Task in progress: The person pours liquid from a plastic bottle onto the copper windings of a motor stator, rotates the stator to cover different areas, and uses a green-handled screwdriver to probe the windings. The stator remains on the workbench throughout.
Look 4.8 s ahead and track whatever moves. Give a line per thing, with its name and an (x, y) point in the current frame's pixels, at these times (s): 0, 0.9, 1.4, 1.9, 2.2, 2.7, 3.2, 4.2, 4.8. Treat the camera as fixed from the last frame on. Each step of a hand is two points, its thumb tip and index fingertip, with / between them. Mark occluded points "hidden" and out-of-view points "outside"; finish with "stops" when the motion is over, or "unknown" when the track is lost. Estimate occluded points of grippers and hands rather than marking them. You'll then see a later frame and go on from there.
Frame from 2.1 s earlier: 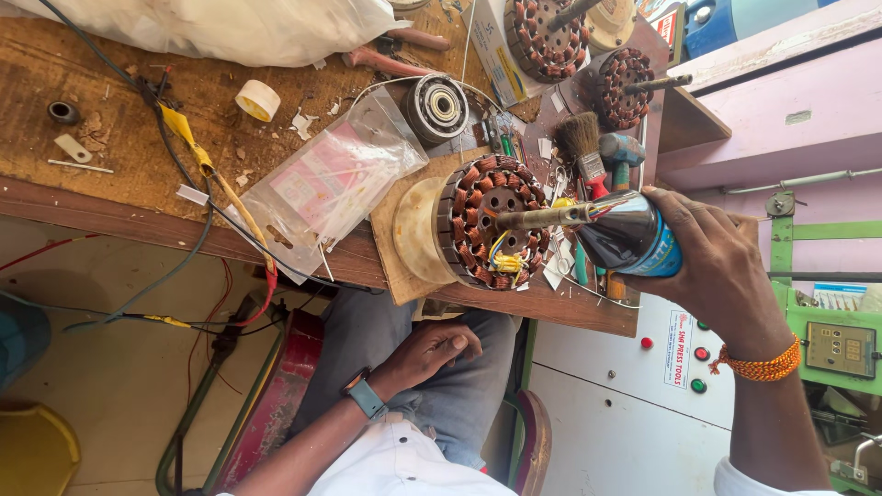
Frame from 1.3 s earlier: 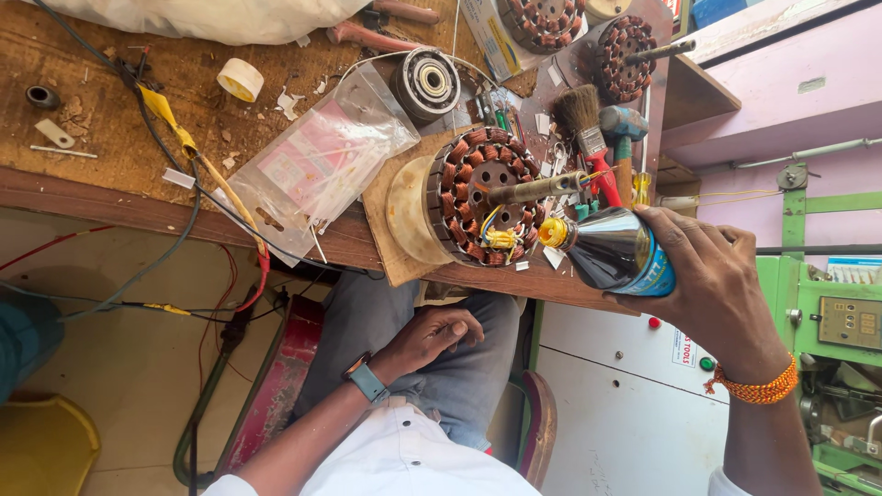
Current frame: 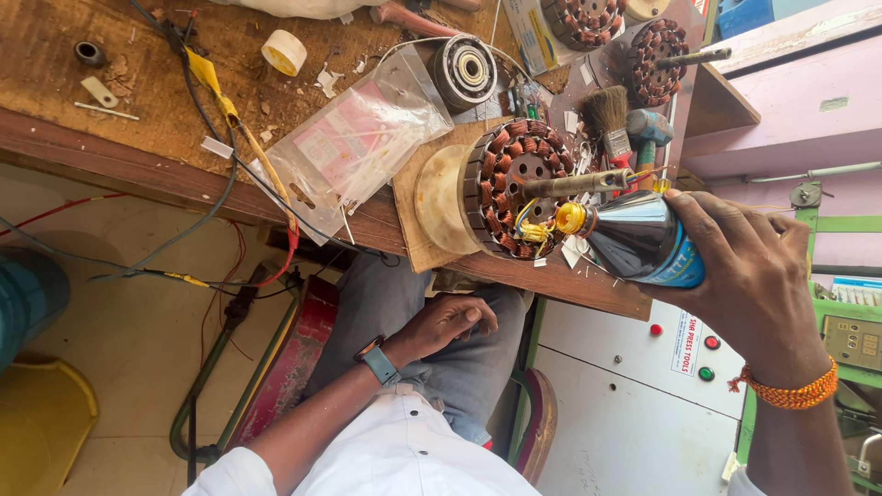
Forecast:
plastic bottle with blue label and yellow cap: (653, 240) (654, 209) (645, 166) (622, 134) (609, 129) (634, 138) (657, 183) (645, 253) (634, 275)
left hand: (480, 312)/(492, 331) (467, 306)/(484, 325) (459, 298)/(478, 319) (443, 284)/(470, 310) (440, 281)/(469, 308) (441, 277)/(470, 306) (449, 286)/(476, 314) (455, 294)/(482, 320) (452, 295)/(479, 321)
right hand: (637, 289)/(671, 195) (635, 260)/(671, 160) (625, 218)/(657, 113) (604, 195)/(635, 79) (591, 194)/(621, 71) (614, 195)/(643, 81) (638, 247)/(666, 132) (626, 311)/(653, 201) (619, 337)/(646, 228)

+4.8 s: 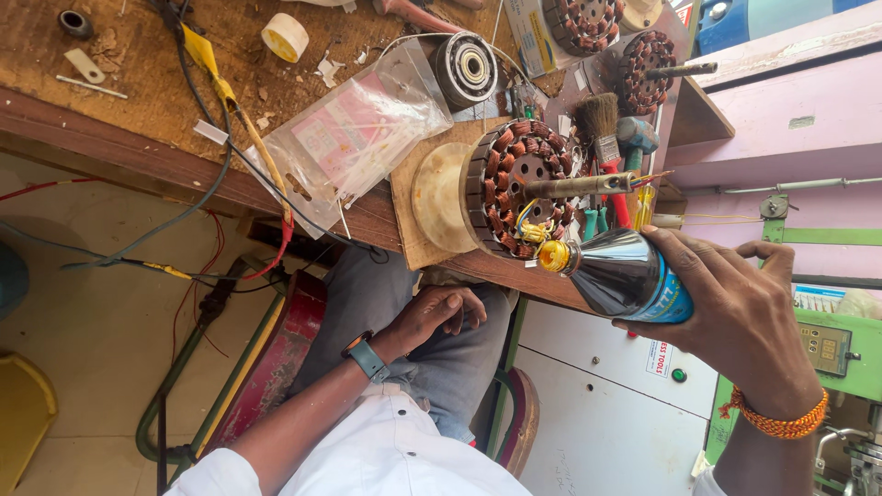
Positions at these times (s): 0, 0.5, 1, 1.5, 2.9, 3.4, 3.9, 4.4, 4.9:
plastic bottle with blue label and yellow cap: (638, 277) (651, 268) (658, 232) (683, 281) (699, 367) (709, 184) (636, 114) (643, 111) (658, 141)
left hand: (458, 293)/(481, 319) (451, 287)/(480, 313) (455, 289)/(481, 313) (548, 423)/(539, 376) (601, 362)/(586, 339) (474, 374)/(453, 359) (459, 315)/(455, 316) (422, 273)/(452, 296) (421, 273)/(453, 295)
right hand: (621, 336)/(651, 233) (630, 319)/(661, 220) (633, 274)/(672, 185) (663, 322)/(725, 244) (737, 310)/(774, 267) (671, 222)/(753, 151) (634, 175)/(647, 58) (645, 171)/(662, 56) (651, 205)/(672, 96)

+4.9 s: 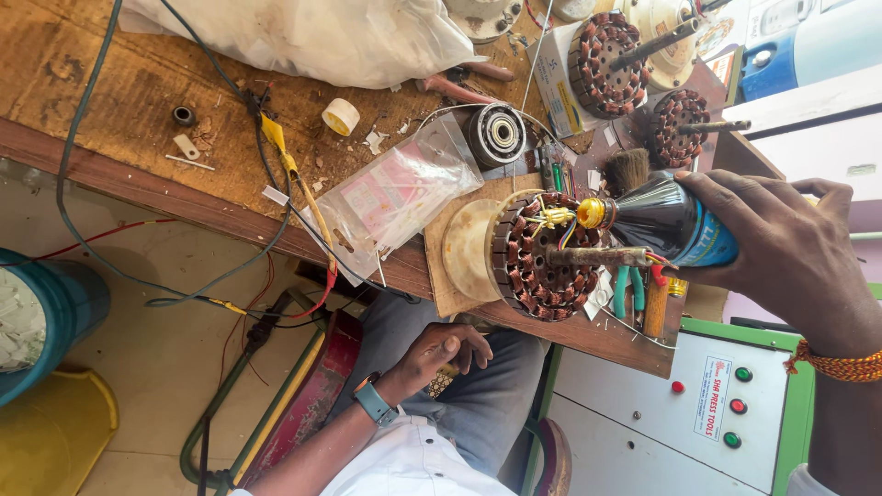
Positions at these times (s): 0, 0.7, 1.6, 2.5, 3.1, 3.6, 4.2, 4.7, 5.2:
plastic bottle with blue label and yellow cap: (679, 222) (695, 270) (684, 316) (667, 338) (687, 310) (688, 298) (693, 259) (687, 228) (676, 201)
left hand: (452, 338)/(483, 358) (458, 350)/(487, 367) (466, 361)/(489, 375) (451, 354)/(486, 371) (454, 354)/(487, 374) (454, 354)/(488, 374) (453, 348)/(487, 371) (431, 329)/(477, 356) (428, 321)/(476, 348)
right hand: (676, 281)/(689, 183) (685, 333)/(703, 225) (690, 371)/(694, 269) (680, 401)/(674, 294) (686, 352)/(699, 271) (683, 341)/(698, 258) (683, 308)/(700, 219) (685, 268)/(694, 187) (672, 248)/(678, 154)

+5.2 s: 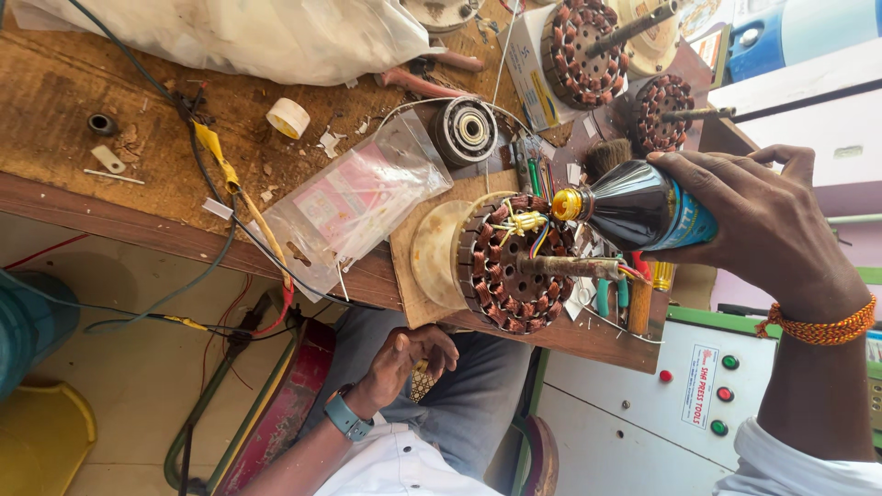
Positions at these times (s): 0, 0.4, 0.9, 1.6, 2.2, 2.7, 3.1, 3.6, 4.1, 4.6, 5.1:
plastic bottle with blue label and yellow cap: (653, 207) (639, 193) (658, 274) (655, 378) (592, 365) (605, 365) (599, 361) (620, 367) (617, 362) stops
copper-wound stator with shaft and yellow leads: (517, 263) (517, 263) (517, 263) (517, 263) (517, 263) (517, 263) (517, 263) (517, 263) (515, 276) (488, 257) (483, 259)
left hand: (394, 336)/(450, 360) (388, 332)/(447, 355) (392, 346)/(446, 362) (583, 245)/(555, 202) (649, 259)/(593, 226) (644, 330)/(592, 275) (643, 334)/(618, 261) (664, 320)/(677, 253) (560, 348)/(554, 332) (536, 309)/(528, 305) (553, 304)/(518, 299)
right hand: (649, 256)/(654, 155) (643, 248)/(641, 142) (653, 334)/(657, 225) (649, 422)/(698, 367) (569, 394)/(609, 357) (587, 403)/(635, 359) (580, 397)/(625, 358) (602, 397)/(648, 358) (607, 398)/(649, 358) (599, 397)/(644, 357) (591, 396)/(641, 357)

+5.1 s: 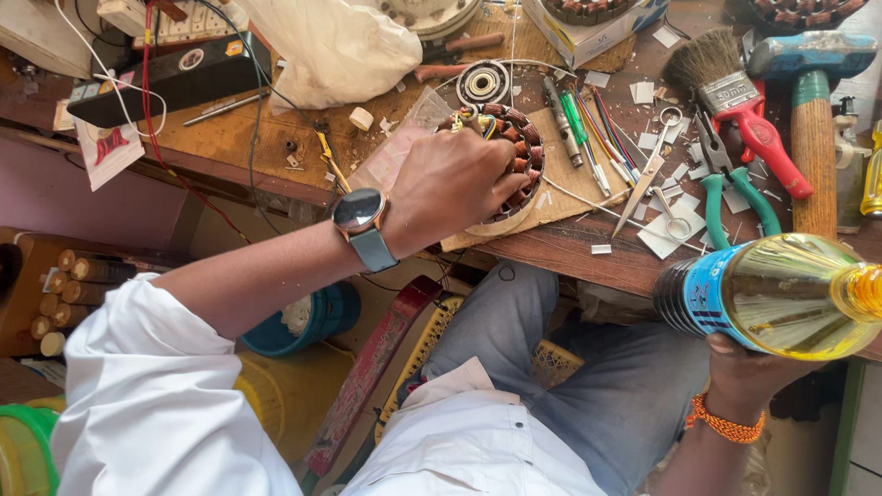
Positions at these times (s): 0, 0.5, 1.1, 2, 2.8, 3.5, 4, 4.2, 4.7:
plastic bottle with blue label and yellow cap: (769, 296) (786, 291) (797, 266) (795, 272) (791, 265) (823, 272) (830, 277) (819, 265) (797, 248)
copper-wound stator with shaft and yellow leads: (489, 163) (496, 163) (502, 146) (500, 149) (504, 149) (512, 150) (498, 149) stops
left hand: (528, 177)/(485, 176) (536, 177)/(506, 166) (528, 156)/(514, 141) (529, 160)/(517, 149) (537, 161)/(526, 147) (532, 157)/(520, 150) (533, 246)/(523, 243) (487, 321)/(484, 313) (579, 327)/(579, 320)
right hand: (710, 340)/(856, 302) (720, 342)/(874, 304) (739, 319)/outside (733, 326)/outside (735, 318)/outside (763, 323)/outside (749, 323)/outside (732, 300)/outside (705, 258)/(854, 223)

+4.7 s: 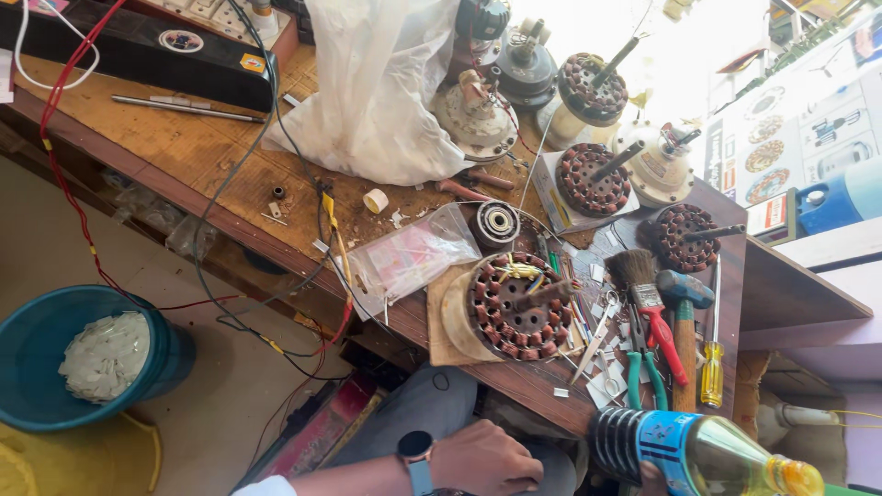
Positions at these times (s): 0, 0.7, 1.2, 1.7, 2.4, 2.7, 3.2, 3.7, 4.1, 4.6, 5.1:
plastic bottle with blue label and yellow cap: (696, 455) (729, 457) (660, 317) (655, 305) (665, 329) (669, 345) (665, 390) (658, 376) (663, 349) (645, 310) (653, 332)
left hand: (525, 488)/(522, 479) (509, 446)/(505, 442) (512, 441)/(510, 430) (516, 447)/(513, 434) (516, 442)/(511, 431) (514, 445)/(508, 433) (513, 451)/(507, 442) (511, 450)/(505, 438) stops
right hand: (643, 450)/(718, 440) (685, 467)/(785, 475) (656, 364)/(679, 271) (658, 361)/(666, 260) (670, 393)/(675, 283) (674, 405)/(680, 296) (671, 464)/(679, 341) (661, 441)/(670, 326) (668, 415)/(673, 302) (650, 369)/(655, 262) (650, 389)/(659, 283)

